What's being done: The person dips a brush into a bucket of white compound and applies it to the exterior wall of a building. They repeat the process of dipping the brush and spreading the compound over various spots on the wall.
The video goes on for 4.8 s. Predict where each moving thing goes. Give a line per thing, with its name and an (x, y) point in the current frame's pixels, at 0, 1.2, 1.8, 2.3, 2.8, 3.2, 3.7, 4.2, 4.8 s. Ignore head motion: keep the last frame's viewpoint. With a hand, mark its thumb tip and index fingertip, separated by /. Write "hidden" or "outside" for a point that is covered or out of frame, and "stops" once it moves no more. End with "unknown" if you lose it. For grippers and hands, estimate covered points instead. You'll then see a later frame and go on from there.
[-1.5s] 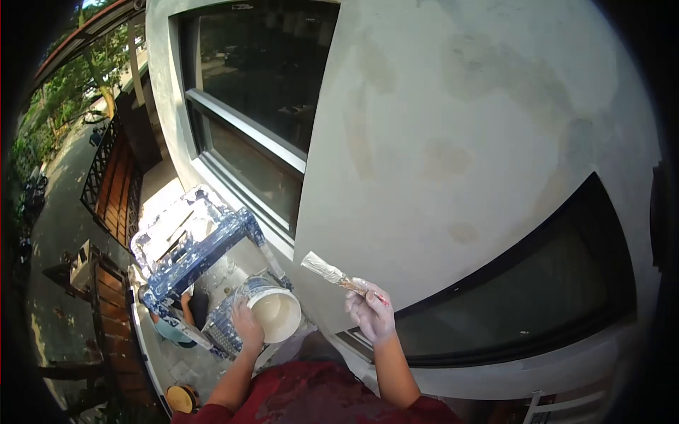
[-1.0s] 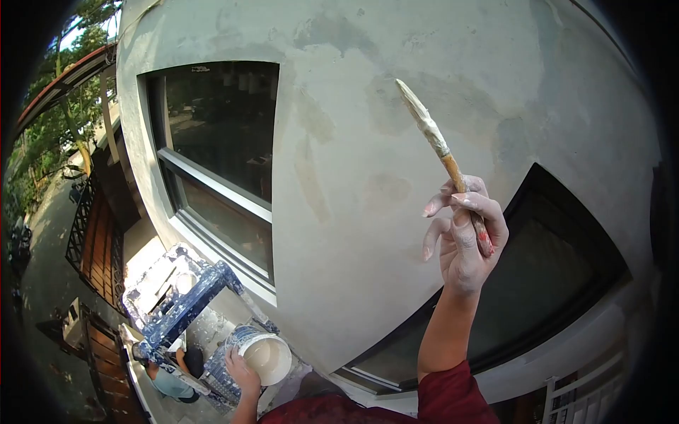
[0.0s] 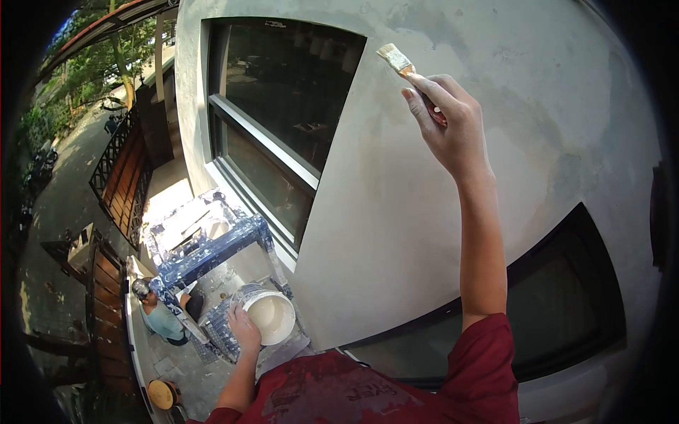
paintbrush with red-tipped wooden handle: (410, 75) (440, 146) (418, 50) (537, 58) (552, 94) (525, 76) (503, 82) (495, 103) (523, 86)
right hand: (408, 92)/(411, 78) (431, 177)/(441, 155) (417, 75)/(417, 57) (549, 82)/(548, 66) (544, 119)/(554, 100) (508, 93)/(521, 94) (490, 93)/(508, 115) (490, 116)/(508, 130) (512, 105)/(523, 115)

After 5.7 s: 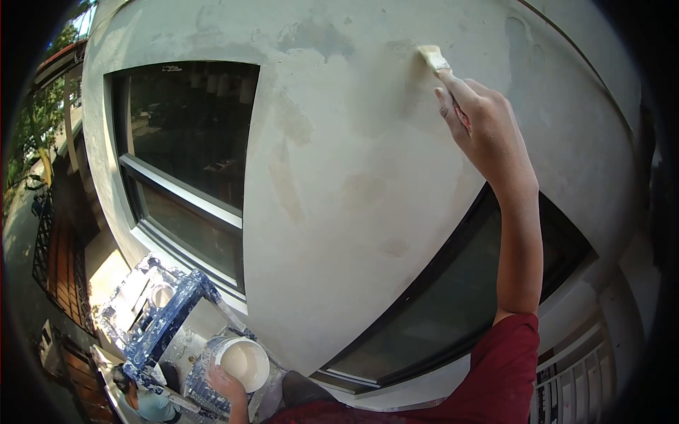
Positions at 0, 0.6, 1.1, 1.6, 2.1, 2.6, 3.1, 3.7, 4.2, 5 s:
paintbrush with red-tipped wooden handle: (446, 77) (466, 65) (442, 95) (429, 84) (440, 73) (456, 83) (441, 113) (437, 117) (306, 319) (247, 363)
right hand: (434, 100)/(436, 91) (455, 83)/(457, 68) (432, 100)/(441, 98) (429, 95)/(443, 107) (427, 89)/(438, 95) (444, 94)/(450, 89) (436, 125)/(444, 126) (435, 126)/(433, 109) (325, 324)/(318, 313) (244, 368)/(247, 365)

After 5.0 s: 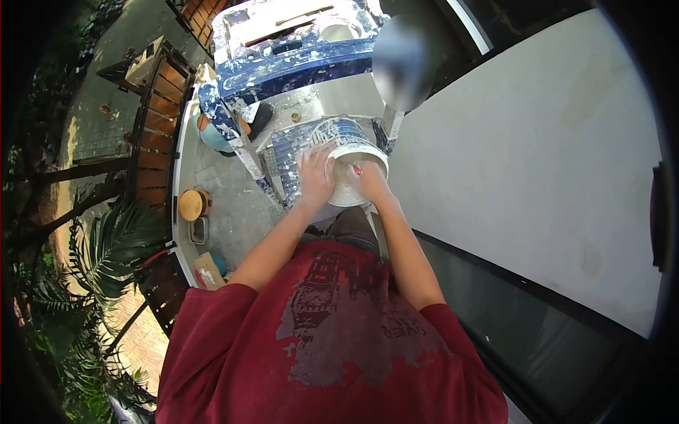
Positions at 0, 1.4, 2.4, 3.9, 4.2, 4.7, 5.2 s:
paintbrush with red-tipped wooden handle: (355, 170) (557, 241) hidden hidden hidden hidden hidden
right hand: (348, 172)/(353, 170) (563, 285)/(564, 248) unknown

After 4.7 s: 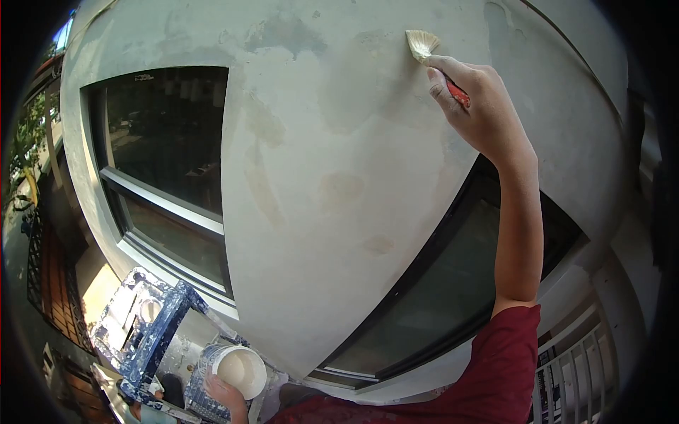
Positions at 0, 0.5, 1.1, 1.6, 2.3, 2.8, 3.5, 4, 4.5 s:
paintbrush with red-tipped wooden handle: (433, 64) (442, 47) (400, 63) (393, 51) (356, 90) (371, 82) (337, 120) (257, 346) (255, 385)
right hand: (435, 71)/(439, 74) (430, 63)/(427, 50) (396, 83)/(394, 67) (384, 82)/(385, 66) (360, 113)/(365, 94) (366, 117)/(358, 92) (339, 154)/(348, 147) (261, 354)/(252, 349) (253, 390)/(248, 380)

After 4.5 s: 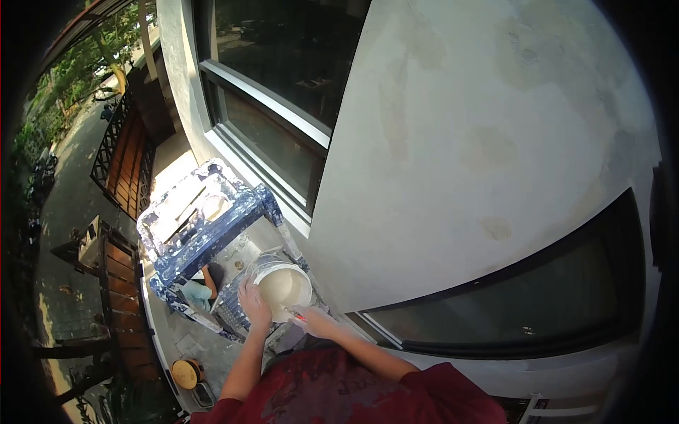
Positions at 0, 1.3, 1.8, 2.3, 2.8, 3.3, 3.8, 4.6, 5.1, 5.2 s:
paintbrush with red-tipped wooden handle: (294, 314) (334, 286) (488, 223) (502, 209) (503, 211) (503, 208) (487, 215) (480, 199) (480, 209) (499, 203)
right hand: (290, 318)/(290, 306) (355, 289)/(343, 285) (501, 265)/(498, 231) (503, 241)/(510, 215) (510, 245)/(512, 219) (506, 244)/(510, 217) (477, 243)/(496, 226) (479, 227)/(482, 209) (479, 233)/(484, 215) (488, 228)/(497, 211)

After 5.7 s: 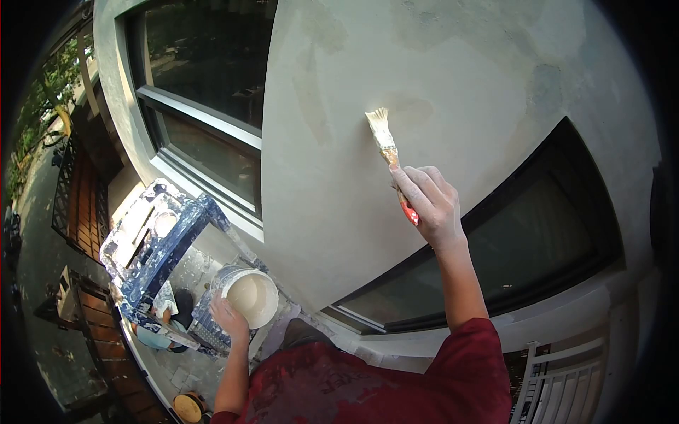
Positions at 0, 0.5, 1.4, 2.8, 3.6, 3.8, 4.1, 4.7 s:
paintbrush with red-tipped wooden handle: (392, 161) (362, 156) outside outside outside outside outside outside
right hand: (402, 187)/(399, 167) (375, 179)/(368, 158) (283, 11)/outside outside outside outside outside outside

